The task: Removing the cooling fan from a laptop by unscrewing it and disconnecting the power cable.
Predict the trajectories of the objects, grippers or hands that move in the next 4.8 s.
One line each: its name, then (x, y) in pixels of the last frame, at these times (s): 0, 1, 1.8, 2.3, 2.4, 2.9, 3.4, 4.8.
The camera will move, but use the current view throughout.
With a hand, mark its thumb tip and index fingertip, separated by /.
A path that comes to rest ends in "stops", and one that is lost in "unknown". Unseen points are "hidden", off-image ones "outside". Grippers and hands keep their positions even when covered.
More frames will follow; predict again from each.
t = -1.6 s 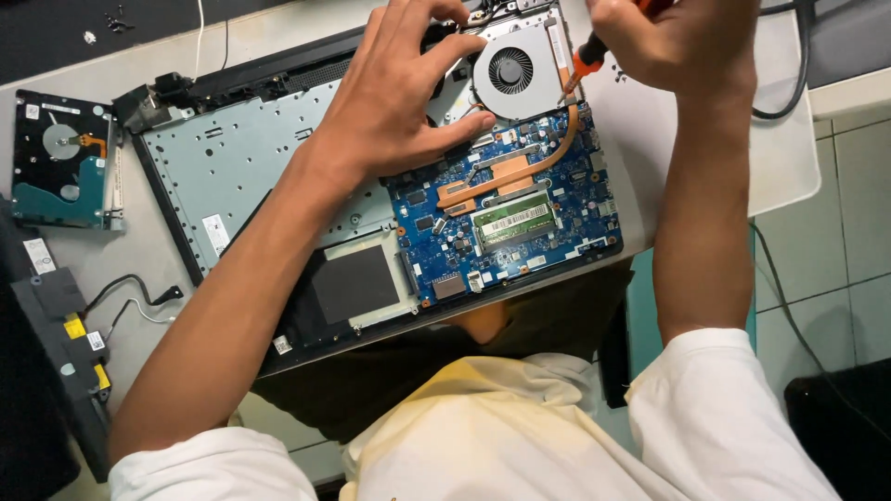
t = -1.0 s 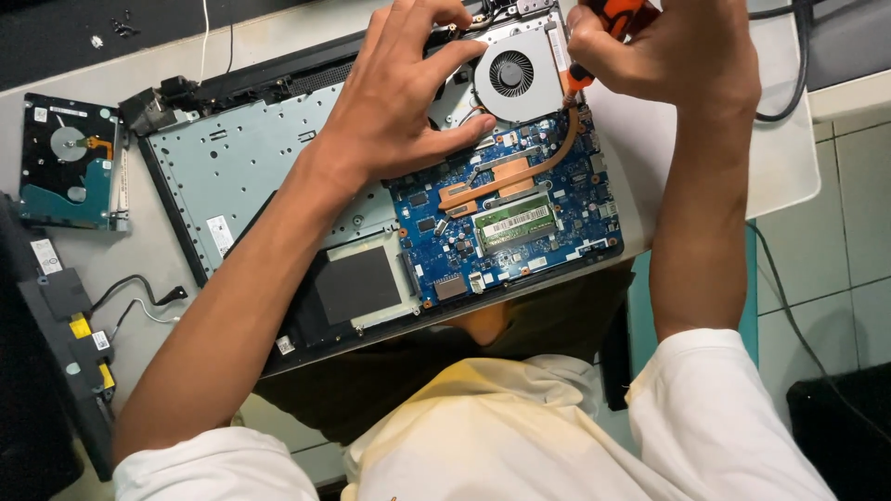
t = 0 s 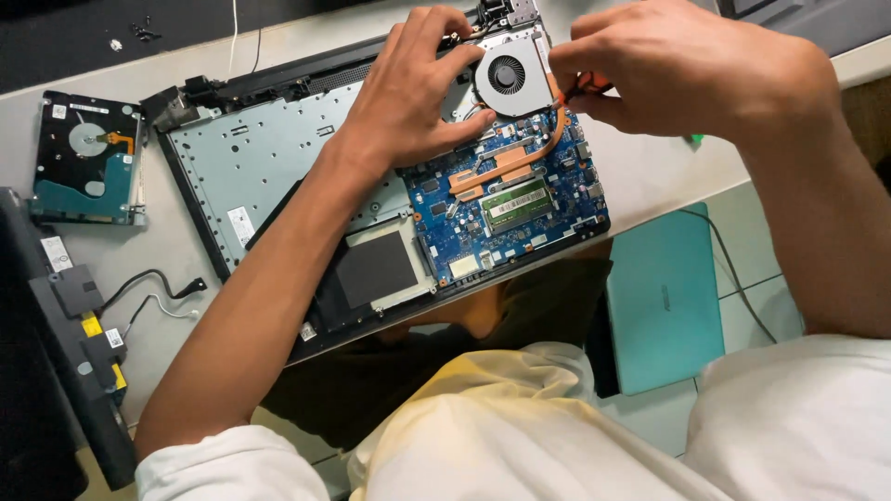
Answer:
right hand: (573, 93)/(587, 87) (559, 97)/(562, 80) (554, 111)/(601, 110) (575, 56)/(619, 68) (569, 80)/(618, 85) (563, 100)/(599, 108) (556, 93)/(596, 100) (555, 96)/(597, 106)

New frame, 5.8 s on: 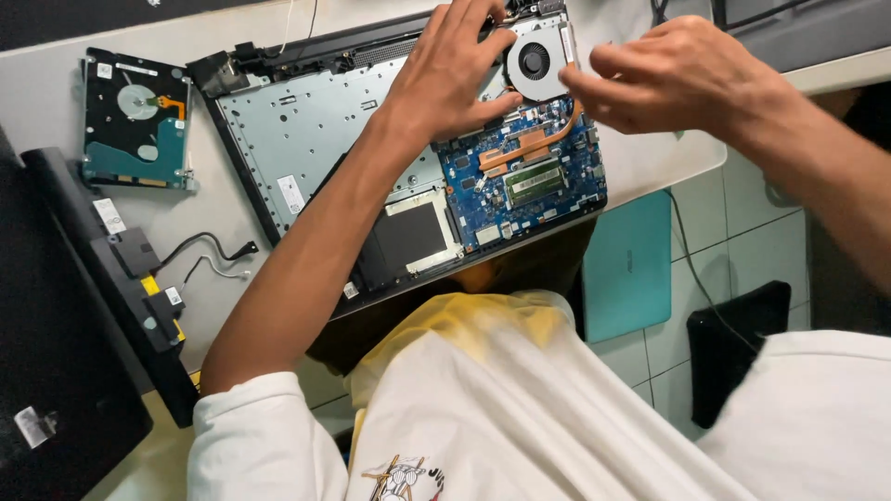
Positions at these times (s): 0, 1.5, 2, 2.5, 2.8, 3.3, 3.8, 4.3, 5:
orange and black screwdriver: hidden (609, 57) (611, 63) (634, 59) (684, 59) (652, 63) hidden hidden hidden
right hand: (594, 88)/(576, 66) (598, 69)/(601, 46) (593, 76)/(610, 58) (621, 80)/(633, 51) (680, 67)/(691, 53) (645, 69)/(641, 53) (633, 43)/(639, 50) (632, 67)/(638, 69) (632, 99)/(607, 83)

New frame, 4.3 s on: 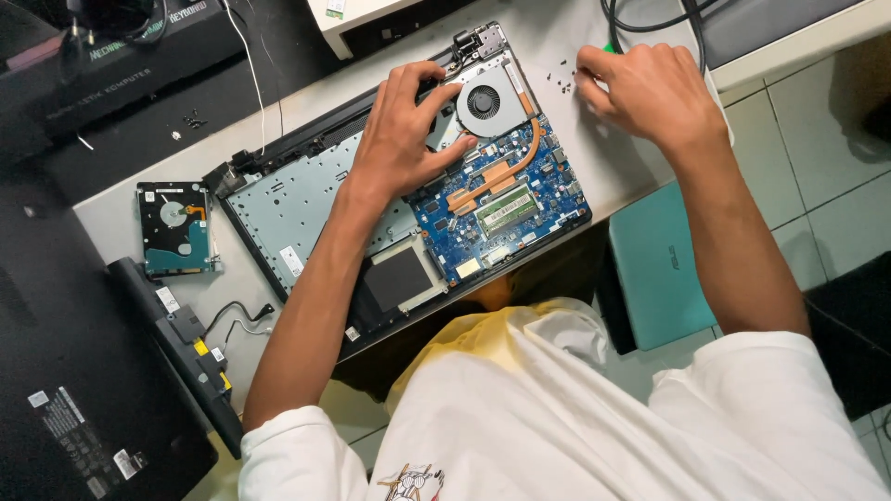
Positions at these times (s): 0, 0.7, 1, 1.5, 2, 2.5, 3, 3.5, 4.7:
orange and black screwdriver: hidden hidden hidden hidden (678, 108) (646, 124) outside hidden (583, 151)
silver laptop cooling fan: (487, 103) (487, 103) (487, 103) (486, 90) (630, 86) (604, 97) outside outside hidden
left hand: (472, 142)/(457, 86) (472, 142)/(455, 84) (472, 140)/(456, 84) (477, 125)/(454, 61) (461, 114)/(451, 74) (453, 110)/(448, 77) (454, 111)/(449, 81) (451, 110)/(447, 87) (452, 114)/(446, 94)
right hand: (593, 74)/(603, 73) (579, 113)/(556, 101) (526, 136)/(500, 64) (517, 122)/(475, 56) (621, 121)/(648, 50) (589, 132)/(625, 67) outside outside (591, 156)/(583, 108)

